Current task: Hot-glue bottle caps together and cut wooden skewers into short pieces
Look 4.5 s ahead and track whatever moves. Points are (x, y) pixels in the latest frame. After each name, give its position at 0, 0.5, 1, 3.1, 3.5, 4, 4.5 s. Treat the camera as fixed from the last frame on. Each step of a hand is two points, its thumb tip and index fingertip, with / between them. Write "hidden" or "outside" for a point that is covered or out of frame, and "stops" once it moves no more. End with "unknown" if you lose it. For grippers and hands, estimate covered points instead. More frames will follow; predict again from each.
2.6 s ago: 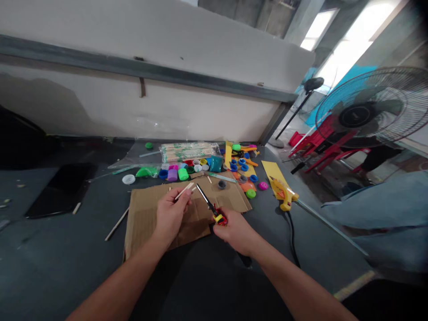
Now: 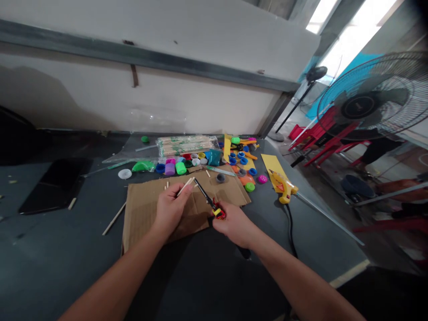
yellow and black snips: (217, 211) (220, 210) (227, 204) (230, 205) (226, 207) (235, 215) (226, 224)
left hand: (192, 186)/(189, 197) (189, 186)/(189, 196) (185, 188)/(184, 189) unknown
right hand: (214, 221)/(213, 217) (218, 221)/(213, 215) (223, 214)/(219, 209) (188, 185)/(184, 184) (223, 219)/(227, 193) (233, 227)/(223, 214) (224, 233)/(222, 227)

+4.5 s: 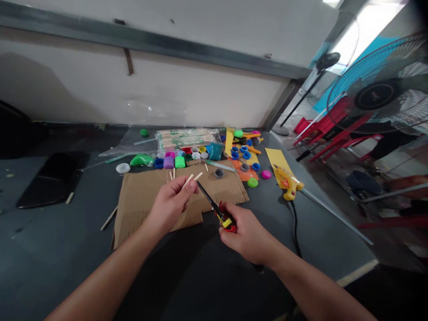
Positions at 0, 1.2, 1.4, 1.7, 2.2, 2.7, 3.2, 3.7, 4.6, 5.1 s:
right hand: (224, 232)/(222, 225) (223, 230)/(217, 224) (224, 230)/(219, 225) (224, 229)/(222, 225) (224, 229)/(223, 223) (223, 226)/(224, 219) (225, 223)/(220, 201) (224, 223)/(221, 204) (223, 224)/(221, 202) (224, 231)/(218, 211)

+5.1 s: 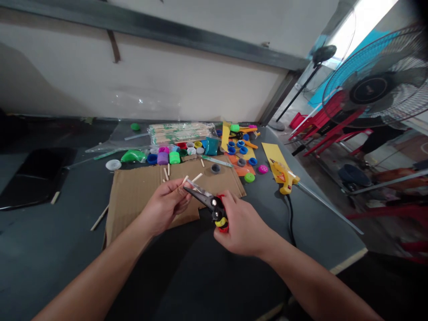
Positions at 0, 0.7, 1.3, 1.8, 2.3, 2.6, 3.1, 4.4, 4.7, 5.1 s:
yellow and black snips: (221, 217) (220, 219) (218, 219) (221, 208) (245, 183) (220, 187) (220, 200) (212, 204) (216, 202) (216, 203)
bunch of short wooden skewer pieces: (189, 181) (189, 183) (188, 183) (182, 177) (176, 174) (181, 179) (183, 184) (186, 185) (181, 187) (181, 188)
left hand: (194, 184)/(188, 197) (193, 184)/(188, 197) (191, 186)/(188, 196) (188, 176)/(182, 191) (182, 176)/(183, 183) (185, 182)/(187, 187) (186, 189)/(190, 192) (180, 188)/(186, 189) (182, 188)/(180, 201) (182, 187)/(180, 200)
right hand: (221, 226)/(215, 207) (219, 226)/(215, 208) (218, 227)/(214, 205) (217, 218)/(215, 204) (241, 181)/(223, 173) (210, 193)/(206, 185) (218, 206)/(213, 185) (213, 211)/(209, 189) stops

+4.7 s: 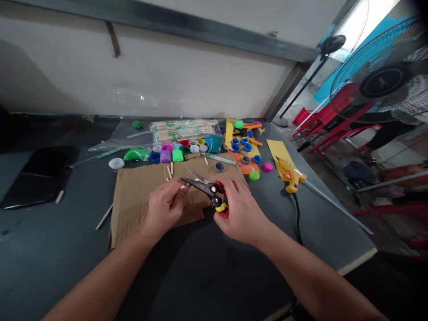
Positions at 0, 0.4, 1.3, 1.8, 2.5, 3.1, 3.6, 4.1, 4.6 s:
yellow and black snips: (221, 202) (221, 202) (220, 202) (218, 200) (219, 203) (218, 200) (233, 189) (231, 190) (232, 194)
bunch of short wooden skewer pieces: (185, 186) (185, 187) (186, 184) (185, 185) (186, 186) (188, 183) (194, 180) (151, 165) (180, 184)
left hand: (187, 187)/(184, 200) (187, 186)/(185, 199) (186, 186)/(192, 190) (188, 186)/(188, 197) (187, 186)/(188, 197) (188, 185)/(194, 187) (200, 184)/(201, 188) (153, 171)/(151, 179) (182, 185)/(180, 193)
right hand: (220, 209)/(215, 185) (220, 210)/(215, 185) (219, 210)/(213, 191) (220, 207)/(215, 186) (219, 210)/(214, 191) (217, 208)/(214, 192) (215, 196)/(219, 181) (219, 195)/(219, 182) (218, 199)/(218, 186)

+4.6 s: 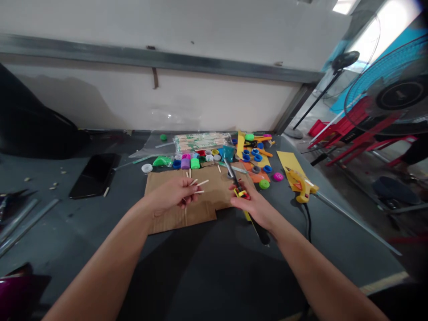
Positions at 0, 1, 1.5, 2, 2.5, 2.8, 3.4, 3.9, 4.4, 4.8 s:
bunch of short wooden skewer pieces: (199, 185) (211, 184) (207, 181) (206, 179) (195, 175) (198, 176) (178, 166) (174, 164) (147, 149) (172, 156)
left hand: (201, 187)/(199, 193) (216, 187)/(219, 191) (210, 183)/(213, 187) (209, 181)/(212, 184) (199, 176)/(202, 180) (200, 180)/(202, 177) (181, 169)/(178, 166) (178, 166)/(172, 162) (156, 157)/(146, 152) (179, 162)/(180, 163)
right hand: (230, 200)/(230, 189) (222, 192)/(220, 190) (224, 191)/(222, 195) (217, 195)/(219, 198) (229, 181)/(230, 189) (219, 190)/(219, 195) (233, 184)/(232, 190) (184, 194)/(190, 195) (220, 173)/(231, 190) (206, 175)/(210, 183)

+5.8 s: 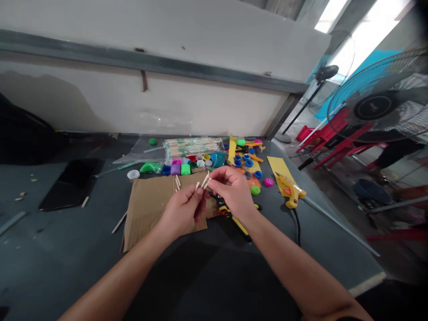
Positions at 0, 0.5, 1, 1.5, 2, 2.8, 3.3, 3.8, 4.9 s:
bunch of short wooden skewer pieces: (203, 183) (202, 194) (199, 197) (198, 195) (197, 197) (205, 198) (203, 189) (173, 169) (180, 173)
short wooden skewer piece: (177, 190) (177, 190) (177, 190) (177, 190) (177, 190) (177, 190) (177, 190) (177, 190) (184, 183)
left hand: (206, 190)/(207, 199) (208, 192)/(214, 203) (206, 198)/(208, 206) (196, 199)/(202, 201) (197, 199)/(203, 201) (204, 192)/(213, 200) (208, 198)/(211, 198) (179, 179)/(181, 180) (185, 180)/(190, 182)
right hand: (207, 182)/(210, 179) (204, 183)/(205, 184) (198, 191)/(199, 191) (198, 196)/(197, 191) (199, 196)/(198, 198) (208, 185)/(210, 185) (206, 186)/(205, 179) (201, 186)/(196, 179) (185, 175)/(186, 172)

